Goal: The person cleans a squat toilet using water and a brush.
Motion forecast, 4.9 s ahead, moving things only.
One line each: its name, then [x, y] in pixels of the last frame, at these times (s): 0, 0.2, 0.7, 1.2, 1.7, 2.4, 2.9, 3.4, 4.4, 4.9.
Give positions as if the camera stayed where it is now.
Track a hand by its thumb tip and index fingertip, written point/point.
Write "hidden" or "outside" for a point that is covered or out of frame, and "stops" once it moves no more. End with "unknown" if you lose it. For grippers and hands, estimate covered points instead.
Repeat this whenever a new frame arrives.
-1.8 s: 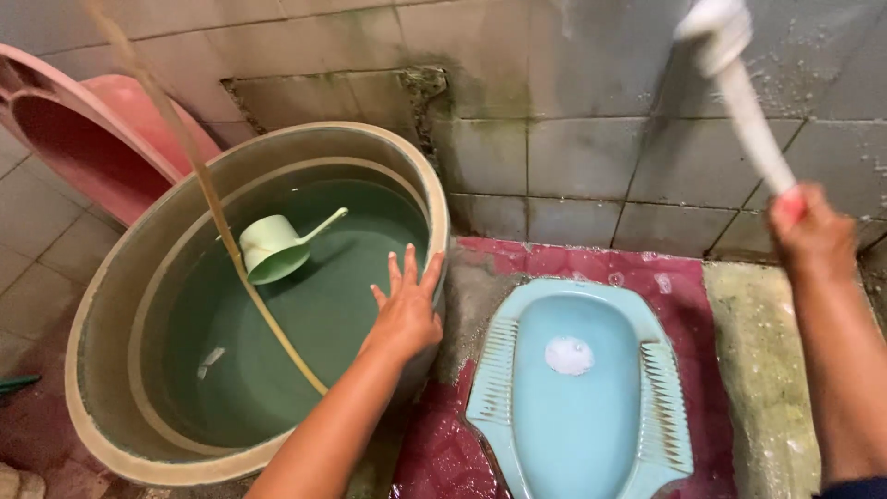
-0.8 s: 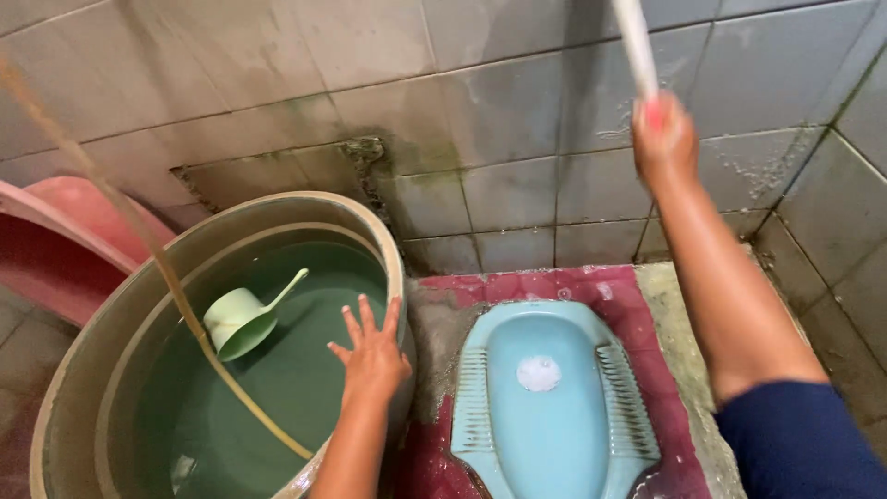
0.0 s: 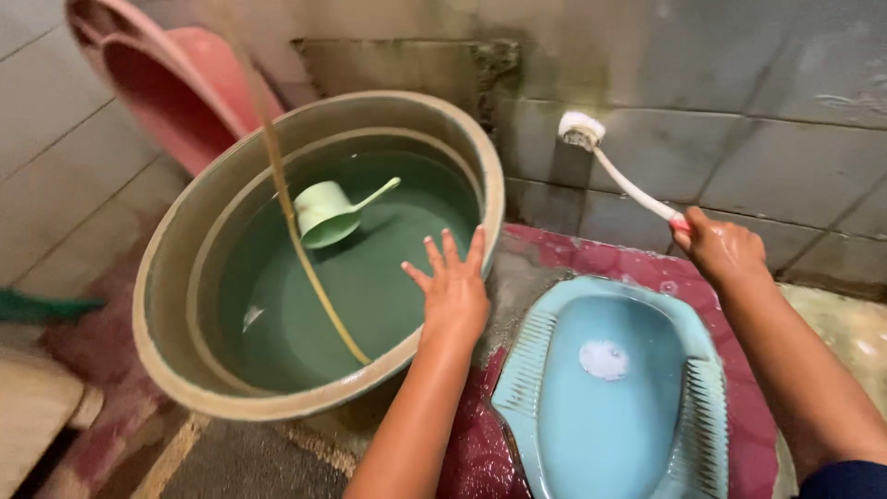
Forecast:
white toilet brush with pink handle: [640, 195] [578, 157] [574, 137] [559, 130] [561, 128] [606, 115] [597, 84] [559, 126] [531, 112] [568, 148]
left hand: [467, 288]/[476, 227] [467, 282]/[475, 222] [477, 283]/[475, 223] [481, 286]/[479, 227] stops
right hand: [667, 229]/[688, 222] [607, 183]/[626, 182] [607, 162]/[626, 155] [597, 141]/[620, 130] [592, 148]/[613, 139] [639, 135]/[663, 128] [624, 112]/[653, 108] [587, 156]/[605, 150] [557, 130]/[577, 127] [594, 165]/[616, 164]

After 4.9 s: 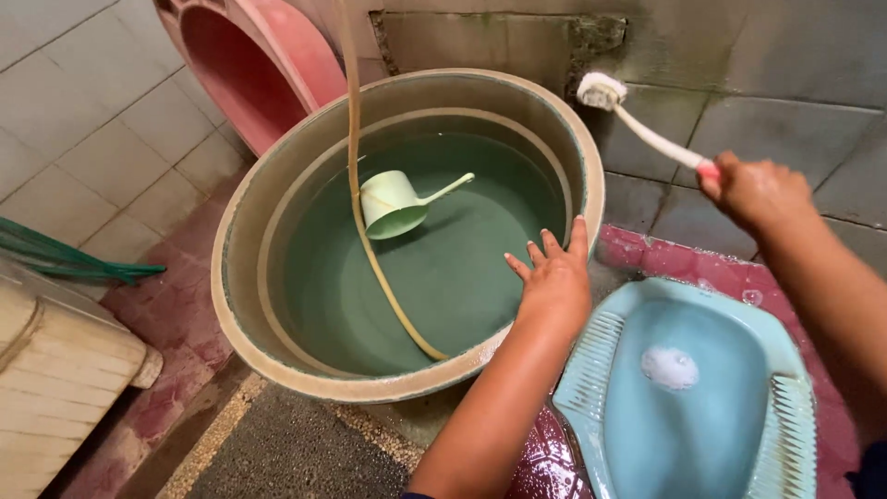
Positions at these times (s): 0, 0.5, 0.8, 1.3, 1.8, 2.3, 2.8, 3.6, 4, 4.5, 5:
white toilet brush with pink handle: [667, 147] [664, 192] [729, 70] [639, 259] [739, 259] [762, 283] [787, 374] [642, 480] [664, 400] [657, 423] [653, 448]
left hand: [568, 285]/[573, 217] [572, 301]/[573, 216] [571, 295]/[565, 215] [562, 295]/[566, 218] [556, 299]/[562, 222] [546, 294]/[560, 224] [550, 300]/[557, 226] [556, 313]/[562, 238] [555, 308]/[569, 239] [555, 305]/[568, 238] [556, 300]/[570, 236]
right hand: [697, 168]/[720, 170] [689, 214]/[712, 215] [733, 122]/[761, 93] [655, 274]/[667, 275] [778, 260]/[784, 291] [809, 303]/[821, 306] [731, 388]/[736, 407] outside [667, 433]/[672, 456] [650, 452]/[650, 484] [642, 466]/[639, 493]

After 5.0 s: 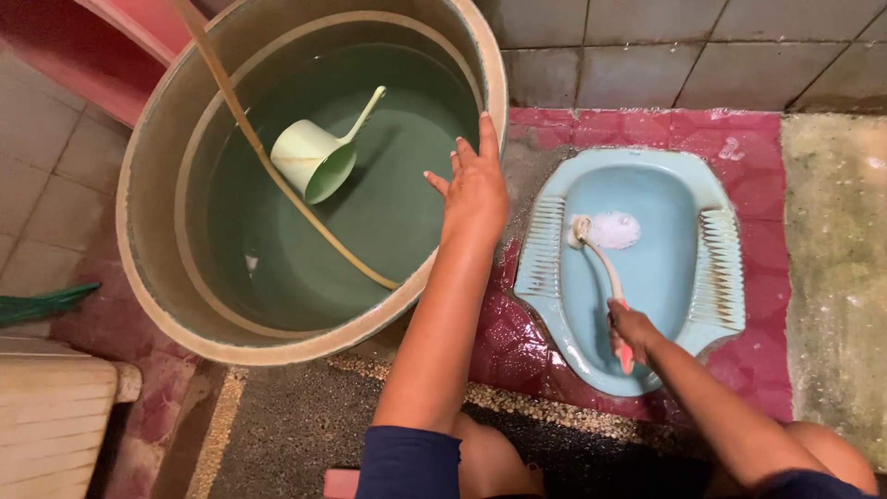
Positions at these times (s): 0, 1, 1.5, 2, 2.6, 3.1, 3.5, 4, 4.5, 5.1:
white toilet brush with pink handle: [614, 284] [609, 282] [603, 281] [606, 295] [610, 336] [610, 341] [602, 331] [601, 286] [599, 325] [576, 278]
right hand: [608, 302]/[609, 324] [605, 302]/[607, 328] [598, 303]/[599, 329] [604, 316]/[607, 342] [607, 353]/[607, 381] [604, 356]/[605, 384] [602, 353]/[599, 381] [623, 315]/[629, 319] [626, 352]/[634, 357] [604, 306]/[598, 277]

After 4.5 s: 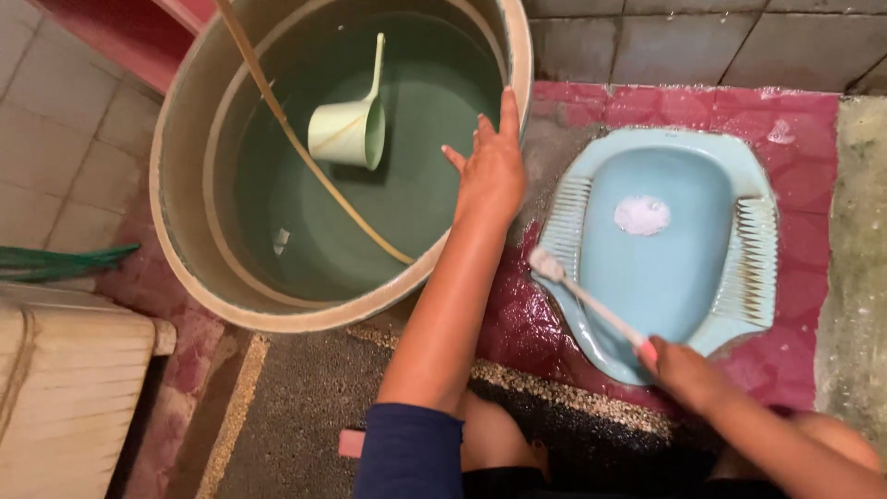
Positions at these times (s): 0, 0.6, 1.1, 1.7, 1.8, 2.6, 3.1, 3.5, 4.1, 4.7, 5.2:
white toilet brush with pink handle: [611, 319] [591, 270] [584, 280] [581, 301] [592, 297] [594, 277] [589, 270] [629, 204] [655, 231] [694, 221] [644, 216]
left hand: [500, 161]/[503, 88] [501, 164]/[497, 89] [501, 168]/[504, 89] [495, 169]/[495, 91] [498, 169]/[495, 91] [491, 167]/[491, 96] [488, 167]/[487, 98] [491, 184]/[487, 98] [489, 169]/[489, 92] stops
right hand: [637, 348]/[644, 354] [618, 301]/[615, 270] [619, 311]/[613, 280] [605, 328]/[601, 298] [623, 333]/[619, 299] [622, 308]/[620, 280] [614, 299]/[614, 273] [642, 230]/[648, 211] [642, 236]/[627, 234] [679, 253]/[701, 232] [623, 237]/[639, 225]

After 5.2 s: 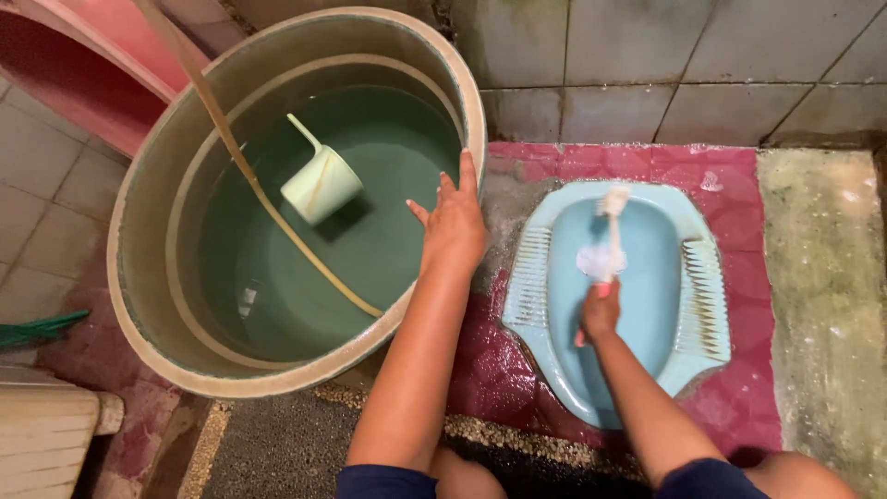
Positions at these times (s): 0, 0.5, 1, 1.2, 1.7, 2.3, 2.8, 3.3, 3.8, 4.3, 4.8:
white toilet brush with pink handle: [614, 262] [571, 272] [590, 285] [580, 271] [590, 261] [591, 294] [605, 327] [603, 335] [596, 349] [590, 330] [591, 324]
left hand: [465, 219]/[461, 150] [467, 214]/[461, 148] [465, 214]/[461, 149] [468, 213]/[464, 147] [469, 220]/[462, 151] [468, 219]/[462, 152] [473, 225]/[465, 158] [471, 224]/[466, 160] [469, 229]/[463, 164] stops
right hand: [596, 283]/[609, 271] [560, 281]/[552, 286] [580, 303]/[575, 308] [571, 283]/[566, 293] [577, 271]/[570, 277] [584, 302]/[575, 314] [599, 343]/[609, 343] [598, 349]/[599, 354] [594, 375]/[598, 383] [583, 344]/[584, 354] [587, 343]/[592, 343]

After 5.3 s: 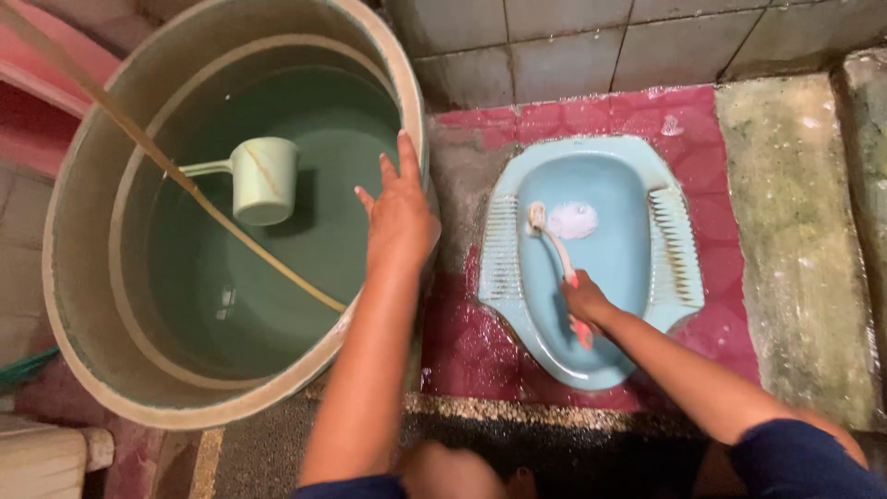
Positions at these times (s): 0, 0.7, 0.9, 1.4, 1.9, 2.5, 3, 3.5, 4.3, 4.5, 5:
white toilet brush with pink handle: [567, 266] [577, 332] [630, 376] [657, 367] [753, 234] [697, 292] [695, 312] [686, 304] [697, 311] [647, 308] [675, 290]
left hand: [418, 213]/[395, 133] [452, 226]/[419, 154] [456, 218]/[428, 148] [461, 200]/[425, 127] [451, 220]/[417, 145] [447, 212]/[407, 133] [438, 213]/[399, 135] [424, 215]/[386, 138] [426, 181]/[398, 105] [421, 169]/[392, 99] [419, 161]/[398, 106]
right hand: [561, 283]/[564, 279] [585, 364]/[582, 352] [660, 400]/[649, 415] [695, 387]/[697, 377] [744, 266]/[768, 254] [685, 325]/[700, 329] [685, 342]/[697, 347] [686, 344]/[695, 340] [683, 348]/[694, 348] [645, 345]/[657, 335] [667, 333]/[686, 310]

